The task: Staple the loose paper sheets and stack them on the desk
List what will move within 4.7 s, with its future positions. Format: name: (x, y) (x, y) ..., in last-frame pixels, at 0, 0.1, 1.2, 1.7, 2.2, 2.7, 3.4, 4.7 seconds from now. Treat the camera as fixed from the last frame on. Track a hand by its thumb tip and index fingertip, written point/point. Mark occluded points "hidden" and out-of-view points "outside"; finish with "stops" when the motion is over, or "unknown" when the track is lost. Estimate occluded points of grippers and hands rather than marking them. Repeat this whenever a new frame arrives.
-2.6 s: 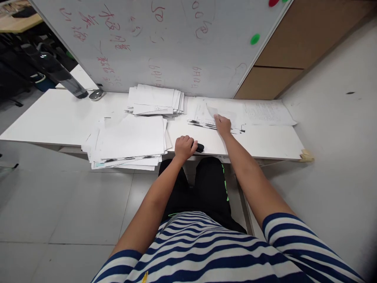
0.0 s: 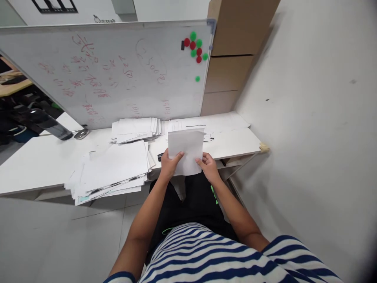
black stapler: (165, 156) (165, 156) (165, 156) (173, 155) (173, 155) (170, 155) (173, 154) (167, 156)
set of white paper sheets: (186, 152) (190, 145) (203, 159) (201, 165) (189, 164) (190, 164) (206, 153) (131, 116)
left hand: (184, 151)/(178, 147) (188, 148)/(182, 143) (190, 158)/(186, 154) (173, 157)/(170, 153) (175, 153)/(172, 150) (186, 145)/(178, 140) (167, 150)/(168, 156) (168, 152)/(169, 156)
right hand: (197, 157)/(199, 154) (201, 153)/(203, 152) (213, 169)/(212, 167) (213, 171)/(212, 169) (201, 168)/(200, 167) (203, 170)/(202, 171) (223, 157)/(222, 155) (152, 111)/(150, 113)

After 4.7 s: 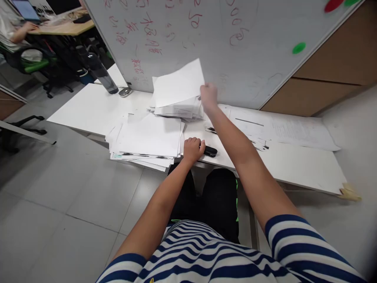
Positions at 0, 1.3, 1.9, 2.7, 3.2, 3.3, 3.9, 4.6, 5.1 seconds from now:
black stapler: (206, 150) (208, 149) (208, 149) (209, 150) (208, 150) (208, 150) (207, 149) (216, 159) (216, 159)
set of white paper sheets: (178, 84) (182, 99) stops
set of white paper sheets: hidden (253, 122) (251, 121) (247, 121) (245, 121) (248, 122) (243, 128) (244, 167) (262, 152)
left hand: (203, 141)/(202, 146) (202, 140)/(200, 146) (203, 140)/(200, 146) (203, 140)/(201, 146) (203, 140)/(201, 146) (203, 140)/(201, 146) (201, 139)/(200, 140) (228, 157)/(220, 159) (244, 157)/(235, 151)
right hand: (204, 84)/(201, 86) (241, 128)/(248, 126) (242, 127)/(243, 126) (244, 128)/(244, 126) (245, 129)/(242, 127) (244, 129)/(241, 127) (254, 139)/(248, 138) (269, 168)/(261, 173) (270, 162)/(272, 160)

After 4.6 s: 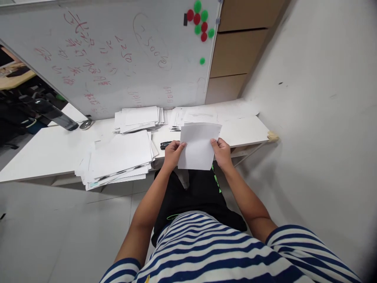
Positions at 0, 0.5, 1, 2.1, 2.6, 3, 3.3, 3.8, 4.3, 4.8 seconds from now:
set of white paper sheets: (198, 145) (200, 129) (202, 129) (201, 128) (195, 134) (201, 138) (209, 154) (198, 159) (191, 157) (192, 156)
left hand: (185, 143)/(182, 148) (189, 136)/(185, 136) (196, 132)/(195, 131) (196, 137)/(194, 137) (192, 141)/(190, 143) (196, 143)/(191, 138) (178, 147)/(172, 136) (174, 148)/(173, 142) (178, 145)/(175, 142) (182, 136)/(182, 138)
right hand: (212, 139)/(212, 146) (208, 134)/(212, 133) (209, 138)/(213, 133) (208, 137)/(210, 135) (204, 143)/(206, 141) (208, 153)/(206, 150) (219, 161)/(218, 158) (211, 163)/(209, 161) (207, 157)/(207, 157) (208, 159)/(207, 161)

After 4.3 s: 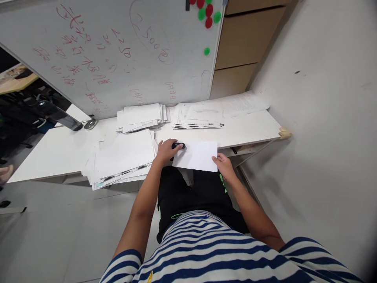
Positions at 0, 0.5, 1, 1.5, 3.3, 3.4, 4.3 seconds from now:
set of white paper sheets: (196, 156) (196, 155) (197, 155) (196, 155) (142, 115) stops
left hand: (181, 144)/(179, 141) (185, 133)/(186, 136) (187, 130)/(187, 132) (208, 167)/(206, 153) (185, 143)/(178, 143) (185, 143)/(177, 143) (181, 143)/(178, 144)
right hand: (211, 156)/(211, 156) (213, 158)/(212, 160) (212, 163)/(212, 169) (211, 160)/(214, 168) (155, 114)/(155, 116) (154, 113)/(156, 112) (142, 129)/(143, 127)

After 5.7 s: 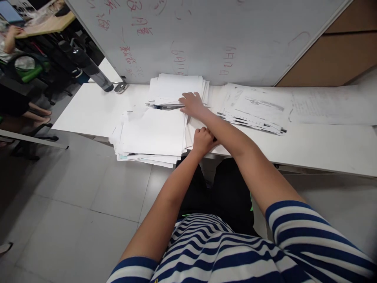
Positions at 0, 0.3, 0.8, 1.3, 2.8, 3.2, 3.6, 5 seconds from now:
black stapler: (211, 138) (213, 136) (214, 136) (214, 136) (215, 136) (213, 136) (216, 140) (233, 160)
set of white paper sheets: (260, 105) (260, 105) (265, 105) (267, 106) (259, 106) (255, 105) (282, 133) (307, 147)
left hand: (220, 139)/(212, 136) (224, 139)/(213, 136) (222, 138)/(212, 135) (222, 138)/(211, 135) (224, 138)/(212, 135) (224, 138)/(213, 133) (224, 138)/(217, 125) (246, 143)/(236, 152)
right hand: (178, 107)/(179, 102) (236, 107)/(242, 98) (253, 111)/(252, 108) (252, 111)/(252, 109) (245, 111)/(246, 111) (258, 101)/(258, 104) (306, 129)/(283, 129) (300, 163)/(286, 159)

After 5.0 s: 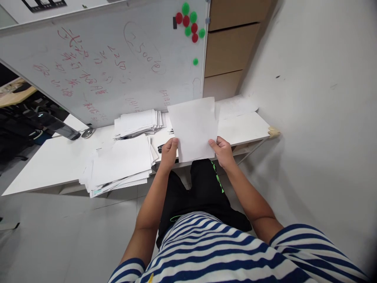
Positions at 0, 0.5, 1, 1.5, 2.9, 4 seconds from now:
set of white paper sheets: (194, 129) (198, 133) (190, 145) (187, 135) (199, 158) (189, 163)
left hand: (177, 138)/(179, 147) (182, 141)/(178, 146) (183, 142)/(178, 138) (181, 148)/(180, 147) (174, 151)/(172, 147) (185, 139)/(184, 139)
right hand: (210, 140)/(209, 142) (208, 141)/(207, 137) (195, 141)/(197, 137) (197, 145)/(196, 146) (214, 164)/(212, 162) (203, 168)/(202, 168)

